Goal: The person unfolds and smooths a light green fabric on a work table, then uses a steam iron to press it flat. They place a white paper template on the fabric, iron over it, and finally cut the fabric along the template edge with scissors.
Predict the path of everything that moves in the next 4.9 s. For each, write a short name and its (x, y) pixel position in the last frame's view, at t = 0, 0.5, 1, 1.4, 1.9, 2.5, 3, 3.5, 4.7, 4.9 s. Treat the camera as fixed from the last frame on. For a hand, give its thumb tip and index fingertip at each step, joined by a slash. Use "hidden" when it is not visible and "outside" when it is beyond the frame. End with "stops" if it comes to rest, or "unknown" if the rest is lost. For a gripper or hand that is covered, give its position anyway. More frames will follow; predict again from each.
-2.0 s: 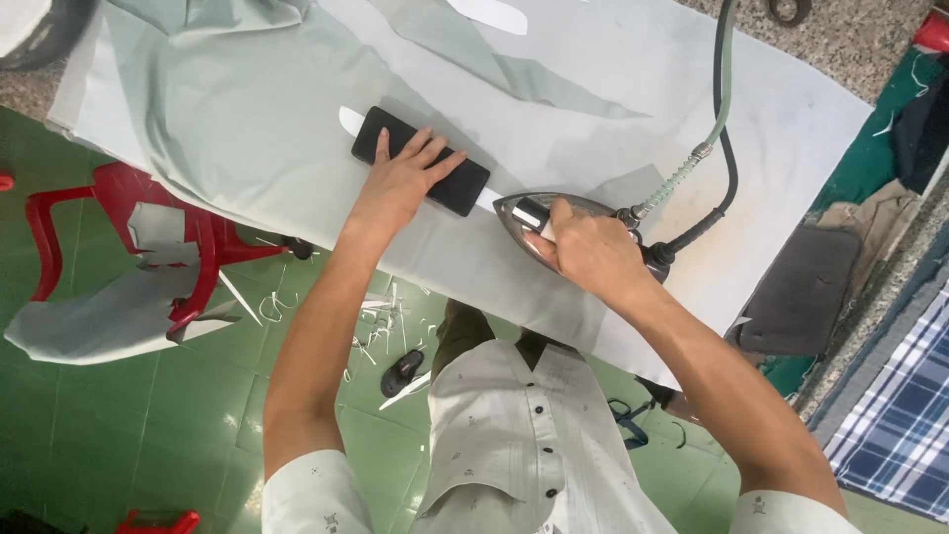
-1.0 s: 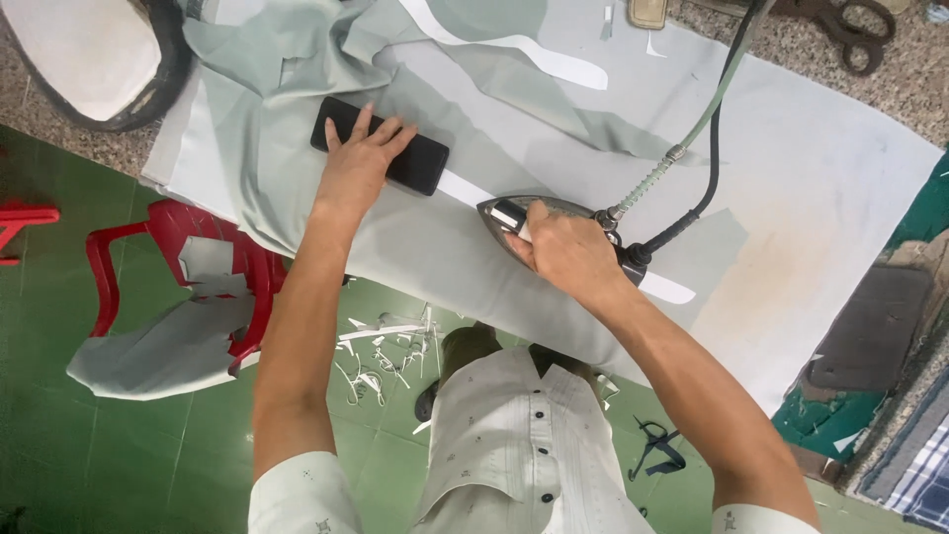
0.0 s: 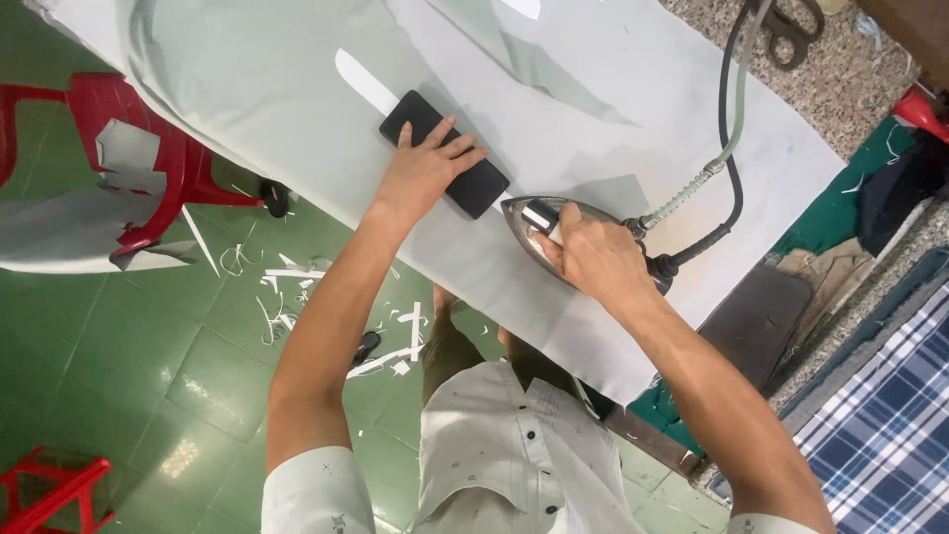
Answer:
steam iron: (581, 243) (583, 246) (578, 245) (645, 291) (705, 284) (707, 232) (724, 237) stops
black rectangular pressing block: (445, 154) (374, 89) (369, 87) (513, 231) (668, 125) stops
large dark tailor scissors: (783, 24) (783, 24) (783, 24) (783, 24) (783, 24) (783, 24) outside outside (645, 325) (643, 323)
left hand: (427, 182)/(481, 155) (342, 104)/(406, 76) (351, 112)/(404, 75) (507, 267)/(555, 237) (662, 179)/(689, 131) (550, 244)/(530, 201) (500, 207)/(464, 169) (500, 207)/(462, 171) (543, 289)/(509, 273) (544, 289)/(508, 273)
right hand: (541, 241)/(576, 236) (539, 237)/(579, 229) (533, 241)/(571, 225) (643, 279)/(678, 282) (718, 268)/(753, 269) (741, 271)/(742, 242) (782, 39)/(788, 2) (759, 46)/outside (680, 360)/(665, 359) (674, 360)/(669, 362)

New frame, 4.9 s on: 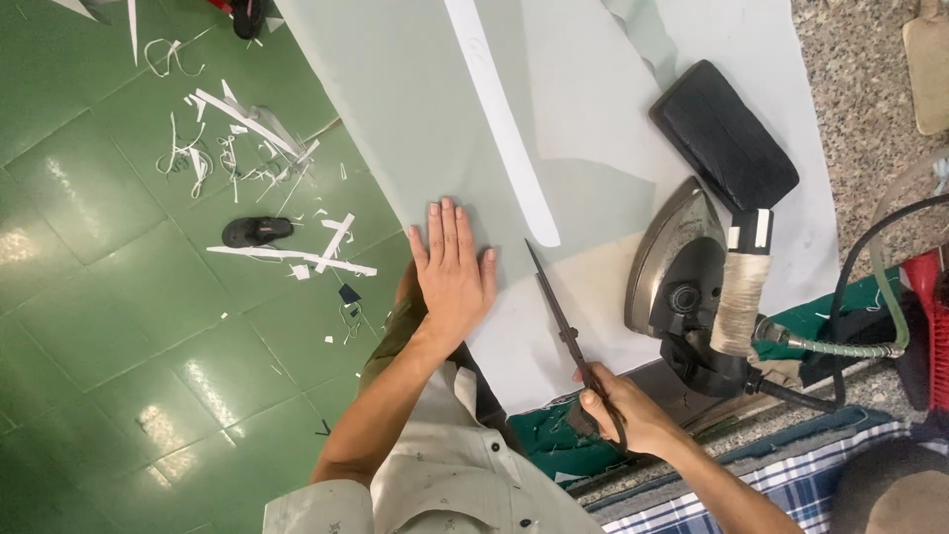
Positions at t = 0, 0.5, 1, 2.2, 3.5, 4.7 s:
large dark tailor scissors: (571, 338) (557, 314) (551, 301) (523, 234) (490, 155) (456, 64)
left hand: (490, 248)/(460, 208) (490, 248)/(460, 208) (477, 228)/(442, 183) (453, 156)/(418, 103) (421, 64)/(385, 3) (418, 43)/outside
right hand: (581, 391)/(572, 389) (566, 364)/(558, 362) (562, 349)/(555, 353) (530, 286)/(531, 302) (497, 207)/(505, 237) (464, 115)/(473, 161)

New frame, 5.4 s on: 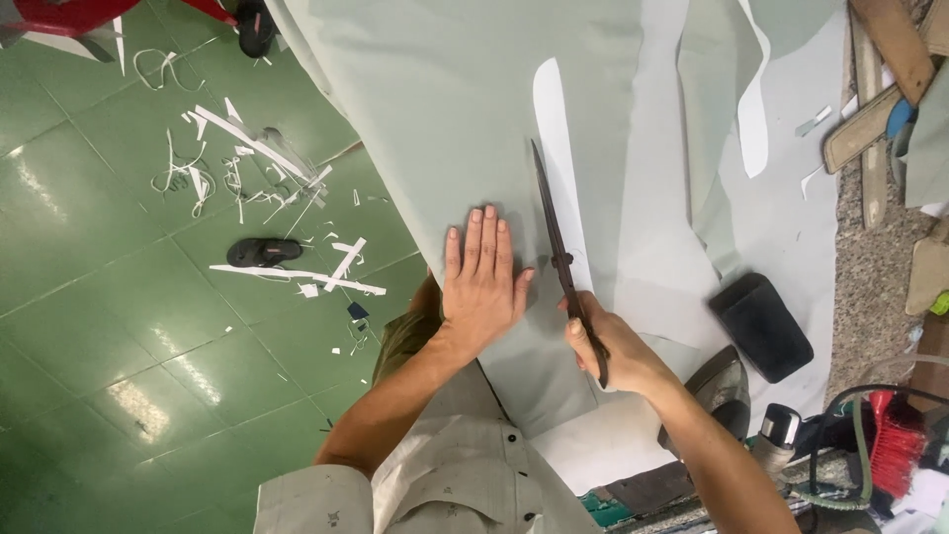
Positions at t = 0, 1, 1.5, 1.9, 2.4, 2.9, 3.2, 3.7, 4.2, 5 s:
large dark tailor scissors: (564, 263) (544, 205) (639, 321) (648, 395) (537, 306) (533, 212) (533, 203) (449, 231) (392, 121) (429, 73)
left hand: (533, 268)/(504, 220) (529, 268)/(502, 221) (530, 279)/(507, 235) (556, 404)/(571, 374) (486, 213)/(483, 190) (453, 117)/(445, 90) (451, 112)/(447, 87) outside outside outside
right hand: (570, 314)/(560, 318) (537, 260)/(539, 277) (646, 394)/(617, 375) (656, 466)/(617, 436) (539, 373)/(522, 358) (535, 253)/(534, 282) (527, 256)/(543, 272) (421, 275)/(390, 283) (333, 119)/(308, 135) (388, 64)/(341, 69)

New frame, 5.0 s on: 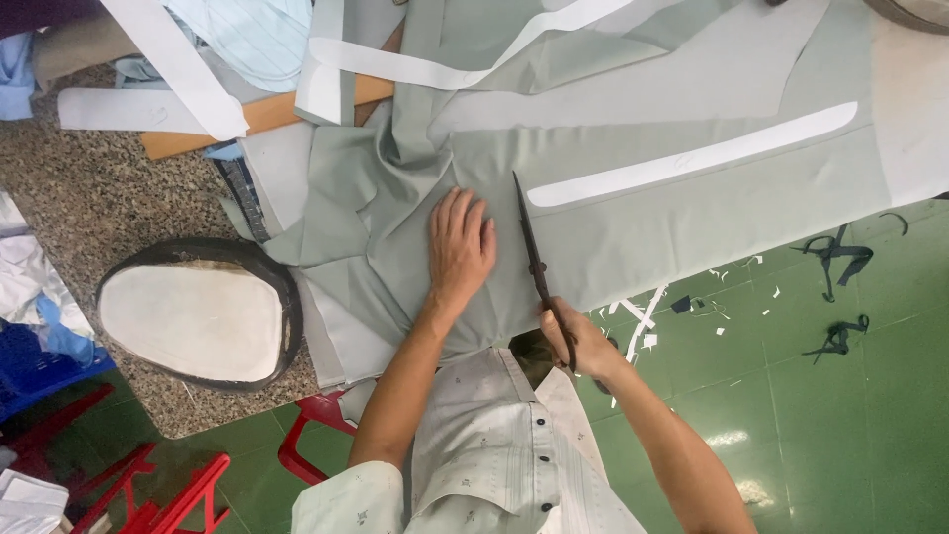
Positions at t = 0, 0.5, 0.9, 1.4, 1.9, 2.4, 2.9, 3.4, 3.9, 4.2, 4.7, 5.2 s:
large dark tailor scissors: (538, 271) (529, 233) (576, 243) (747, 17) outside outside stops
large light green fabric: (430, 215) (430, 215) (430, 215) (430, 215) (430, 215) (478, 232) (429, 253) (424, 234) stops
white template strip on green fabric piece: (694, 160) (694, 160) (694, 160) (694, 160) (694, 160) (694, 160) (694, 160) (690, 148) (783, 168) outside (718, 191) (820, 180)
left hand: (489, 219)/(484, 202) (488, 222)/(481, 200) (494, 225)/(484, 203) (668, 83)/(664, 67) (731, 147)/(708, 111) (729, 205)/(717, 197) (526, 277)/(475, 286) (692, 163)/(685, 127) outside outside (576, 236)/(539, 252) (702, 230)/(688, 216)
right hand: (544, 307)/(535, 325) (536, 265)/(527, 291) (593, 287)/(581, 292) (747, 83)/(772, 60) outside (848, 173)/(864, 171) (724, 278)/(723, 253) (878, 105)/(879, 107) outside outside (941, 164)/(919, 153) outside

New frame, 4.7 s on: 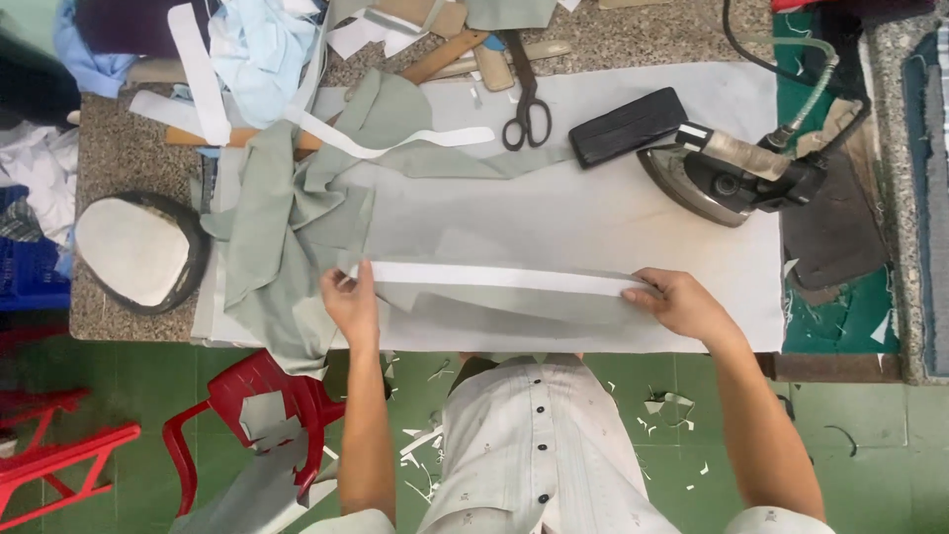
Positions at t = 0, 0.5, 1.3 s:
white template strip on green fabric piece: (501, 279) (556, 288) (510, 272)
left hand: (367, 265)/(344, 270) (480, 302)/(475, 290) (388, 270)/(369, 247)
right hand: (628, 297)/(627, 290) (656, 293)/(652, 285) (620, 282)/(636, 261)

